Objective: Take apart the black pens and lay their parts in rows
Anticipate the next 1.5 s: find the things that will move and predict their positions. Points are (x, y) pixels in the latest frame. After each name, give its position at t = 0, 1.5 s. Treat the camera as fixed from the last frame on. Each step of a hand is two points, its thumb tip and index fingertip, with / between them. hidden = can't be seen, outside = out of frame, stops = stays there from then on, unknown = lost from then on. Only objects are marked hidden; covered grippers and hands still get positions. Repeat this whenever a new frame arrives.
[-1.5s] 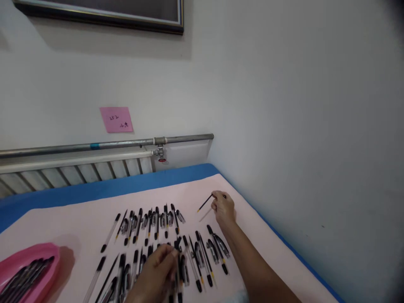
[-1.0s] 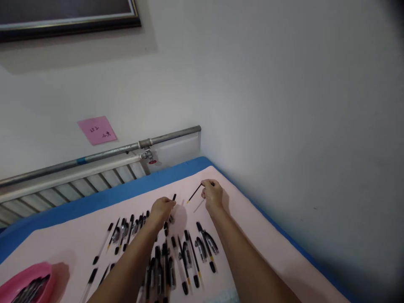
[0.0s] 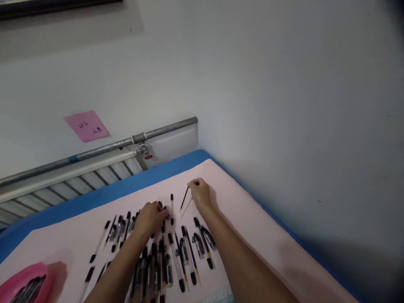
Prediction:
left hand: (165, 210)/(160, 213) (165, 215)/(169, 217)

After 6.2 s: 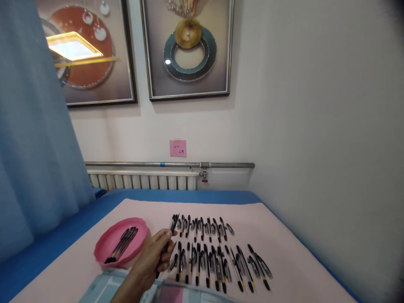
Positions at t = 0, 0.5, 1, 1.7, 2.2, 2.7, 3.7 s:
black pen with clear barrel: (170, 233) (177, 256) (198, 233) (204, 235) (207, 240) (207, 238) (202, 238)
left hand: (172, 229)/(175, 233) (179, 244)/(184, 247) (203, 227)/(199, 233) (209, 241)/(211, 242) (207, 252)/(208, 244) (211, 246)/(208, 246) (204, 237)/(205, 242)

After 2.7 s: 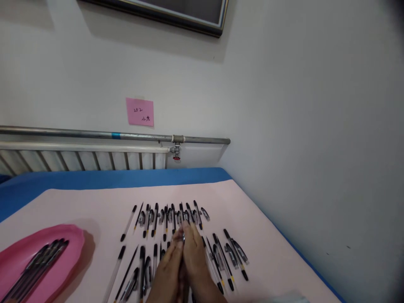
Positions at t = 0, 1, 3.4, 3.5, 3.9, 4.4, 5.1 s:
black pen with clear barrel: (182, 241) (177, 248) (178, 250) (180, 248) (180, 249) (184, 255) (186, 245)
thin black ink refill: hidden hidden hidden hidden hidden (189, 235) (223, 205)
clear pen cap with black clip: hidden (196, 234) (197, 235) (199, 233) (209, 227) (207, 231) (243, 199)
left hand: (189, 253)/(183, 249) (180, 246)/(180, 247) (182, 245)/(179, 251) (185, 247)/(182, 253) (180, 246)/(181, 250) (186, 250)/(180, 258) (184, 240)/(180, 249)

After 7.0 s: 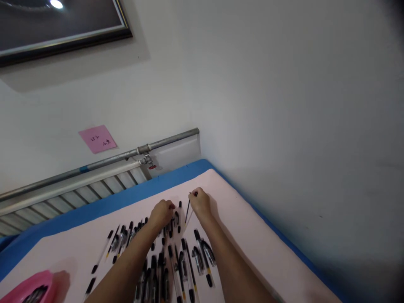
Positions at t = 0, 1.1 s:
thin black ink refill: (187, 209) (184, 217)
clear pen cap with black clip: (195, 194) (188, 204)
left hand: (175, 209)/(173, 206) (183, 204)/(181, 201)
right hand: (192, 195)/(191, 195) (185, 204)/(186, 205)

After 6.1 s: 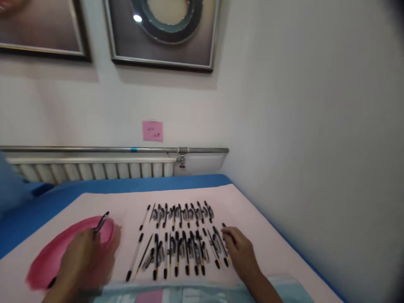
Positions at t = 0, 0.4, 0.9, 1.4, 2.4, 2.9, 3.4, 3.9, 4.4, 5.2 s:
black pen with clear barrel: (131, 227) (193, 208) (199, 226) (190, 223) (190, 222) (190, 221) (190, 222) (193, 226) (190, 223) (192, 230)
thin black ink refill: hidden hidden hidden hidden hidden hidden hidden (197, 217) (193, 214) (227, 202)
clear pen cap with black clip: hidden hidden hidden (205, 213) (204, 214) (205, 214) (203, 214) (220, 209) (206, 215) (244, 197)
right hand: (226, 234)/(221, 233) (202, 200)/(193, 203) (200, 208)/(196, 213) (198, 209)/(198, 214) (194, 210)/(192, 214) (195, 209)/(191, 212) (194, 209)/(192, 212) (211, 202)/(209, 207) (195, 211)/(196, 213) (235, 194)/(237, 197)

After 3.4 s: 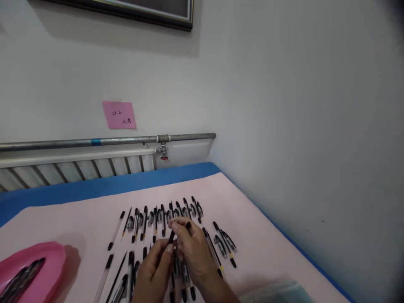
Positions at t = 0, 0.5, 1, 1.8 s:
thin black ink refill: hidden (180, 230) (175, 227) (216, 198)
clear pen cap with black clip: (188, 226) (209, 214) (191, 227) (236, 190)
right hand: (175, 222)/(172, 225) (197, 207)/(195, 212) (176, 224)/(178, 225) (225, 188)/(227, 190)

